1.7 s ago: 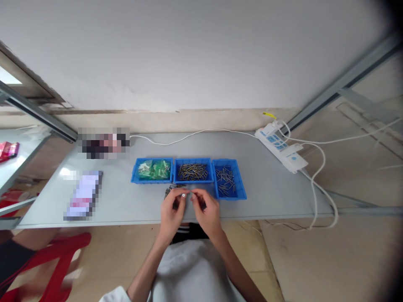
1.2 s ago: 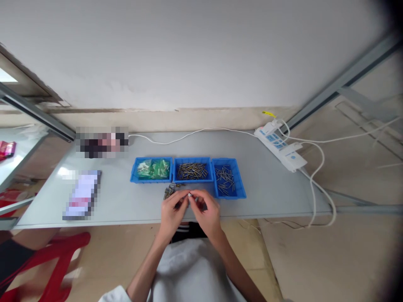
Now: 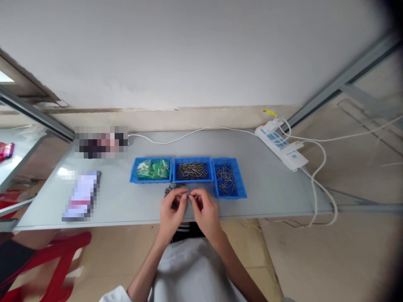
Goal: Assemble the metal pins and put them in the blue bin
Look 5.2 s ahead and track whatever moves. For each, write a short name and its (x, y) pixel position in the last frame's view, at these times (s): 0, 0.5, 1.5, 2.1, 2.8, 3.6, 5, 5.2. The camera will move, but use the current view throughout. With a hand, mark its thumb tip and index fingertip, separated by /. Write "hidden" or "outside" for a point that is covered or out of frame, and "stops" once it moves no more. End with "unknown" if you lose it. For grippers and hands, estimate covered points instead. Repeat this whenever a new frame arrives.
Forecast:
metal pin: (191, 196) (192, 194) (208, 195) hidden hidden hidden hidden hidden
metal pin: hidden hidden hidden hidden (181, 190) (190, 194) (196, 193) (198, 173)
left hand: (185, 194)/(187, 194) (189, 196)/(190, 196) (187, 197)/(189, 196) (167, 194)/(173, 196) (168, 193)/(174, 195) (184, 196)/(187, 191) (187, 196)/(191, 192) (178, 195)/(184, 193)
right hand: (193, 196)/(191, 196) (197, 196)/(194, 195) (208, 193)/(206, 191) (185, 192)/(180, 189) (184, 192)/(182, 193) (191, 197)/(190, 197) (197, 194)/(194, 191) (198, 177)/(196, 173)

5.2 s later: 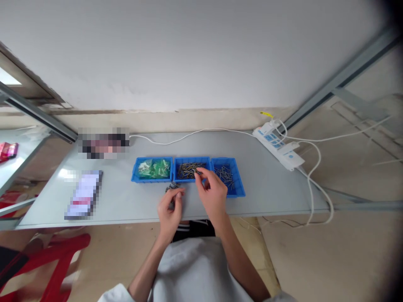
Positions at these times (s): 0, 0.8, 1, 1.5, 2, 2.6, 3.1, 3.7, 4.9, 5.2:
metal pin: hidden (179, 189) (181, 189) (188, 191) (190, 192) (192, 194) (186, 175) hidden hidden hidden
metal pin: hidden hidden hidden hidden hidden hidden hidden (179, 189) (190, 192) (190, 193)
left hand: (179, 193)/(184, 192) (168, 194)/(175, 197) (171, 192)/(175, 192) (186, 195)/(191, 191) (186, 194)/(191, 192) (186, 196)/(192, 193) (170, 193)/(175, 191) (168, 192)/(173, 192) (187, 195)/(193, 191) (187, 195)/(193, 191)
right hand: (198, 175)/(196, 172) (181, 189)/(181, 191) (183, 189)/(182, 190) (191, 193)/(190, 194) (192, 196)/(191, 190) (192, 196)/(190, 193) (186, 178)/(184, 173) (181, 188)/(180, 191) (193, 194)/(191, 191) (192, 196)/(190, 192)

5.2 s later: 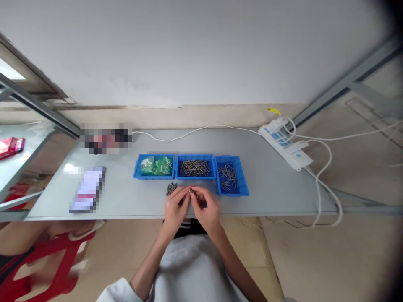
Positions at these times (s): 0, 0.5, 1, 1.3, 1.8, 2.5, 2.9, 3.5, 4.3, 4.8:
metal pin: hidden hidden hidden (182, 198) (189, 190) (192, 191) (191, 189) hidden hidden hidden
metal pin: hidden hidden hidden hidden hidden hidden hidden (182, 192) (191, 190) (192, 190)
left hand: (189, 192)/(195, 188) (186, 192)/(190, 185) (163, 192)/(169, 197) (165, 192)/(171, 196) (188, 194)/(190, 198) (190, 193)/(192, 194) (187, 193)/(190, 192) (169, 192)/(172, 192) (189, 194)/(191, 194) (189, 193)/(190, 194)
right hand: (194, 194)/(192, 190) (193, 186)/(192, 185) (184, 194)/(180, 192) (187, 200)/(184, 202) (192, 192)/(190, 192) (195, 194)/(193, 192) (193, 190)/(192, 190) (183, 194)/(180, 192) (193, 191)/(191, 192) (195, 190)/(191, 190)

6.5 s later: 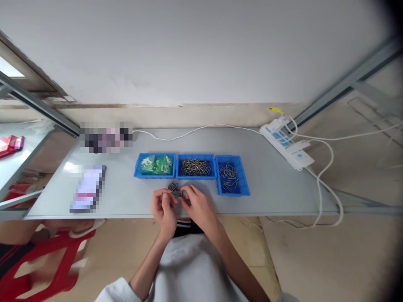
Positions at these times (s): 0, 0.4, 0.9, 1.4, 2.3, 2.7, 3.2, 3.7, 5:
pile of metal pins: (174, 189) (174, 189) (182, 189) (196, 189) (191, 187) stops
metal pin: (183, 193) (188, 193) (188, 194) (196, 198) (194, 193) (194, 193) (198, 165) hidden hidden
metal pin: hidden hidden hidden hidden hidden hidden hidden (187, 198) (193, 191)
left hand: (164, 193)/(169, 195) (167, 193)/(169, 188) (180, 199)/(182, 188) (189, 198)/(194, 187) (189, 196)/(195, 193) (190, 194)/(195, 191) (179, 191)/(183, 187) (175, 190)/(180, 188) (190, 193)/(192, 193)
right hand: (183, 197)/(179, 194) (188, 195)/(188, 195) (190, 194)/(190, 195) (197, 198)/(198, 200) (195, 196)/(193, 189) (196, 194)/(194, 191) (198, 169)/(197, 165) (191, 201)/(187, 200) (197, 193)/(193, 190)

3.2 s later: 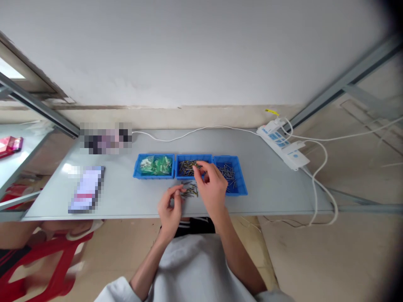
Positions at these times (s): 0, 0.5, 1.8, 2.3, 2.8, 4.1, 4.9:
metal pin: hidden (186, 198) (192, 191) (192, 192) (194, 168) hidden hidden
left hand: (178, 191)/(182, 188) (174, 190)/(179, 188) (189, 193)/(191, 193) (188, 194)/(190, 193) (175, 190)/(178, 189) (186, 192)/(187, 190) (189, 191)/(189, 192)
right hand: (197, 169)/(195, 165) (190, 201)/(186, 200) (195, 193)/(192, 189) (193, 193)/(192, 192) (194, 171)/(192, 168) (192, 193)/(190, 192) (195, 193)/(192, 190)

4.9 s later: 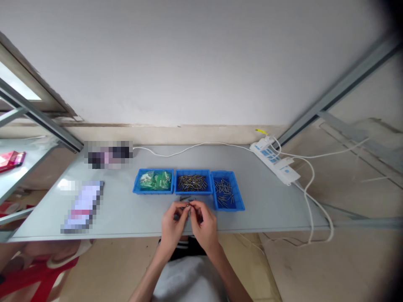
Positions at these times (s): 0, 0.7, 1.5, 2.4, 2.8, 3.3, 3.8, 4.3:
metal pin: hidden hidden (186, 210) (189, 205) (191, 204) (191, 205) (187, 202) hidden
left hand: (188, 207)/(187, 207) (188, 208)/(190, 205) (171, 204)/(175, 203) (188, 206)/(190, 206) (189, 207)/(191, 206) (189, 207)/(191, 206) (185, 206)/(186, 203) (173, 202)/(176, 201)
right hand: (194, 208)/(190, 206) (192, 207)/(188, 206) (189, 212)/(185, 214) (193, 208)/(190, 207) (196, 208)/(192, 203) stops

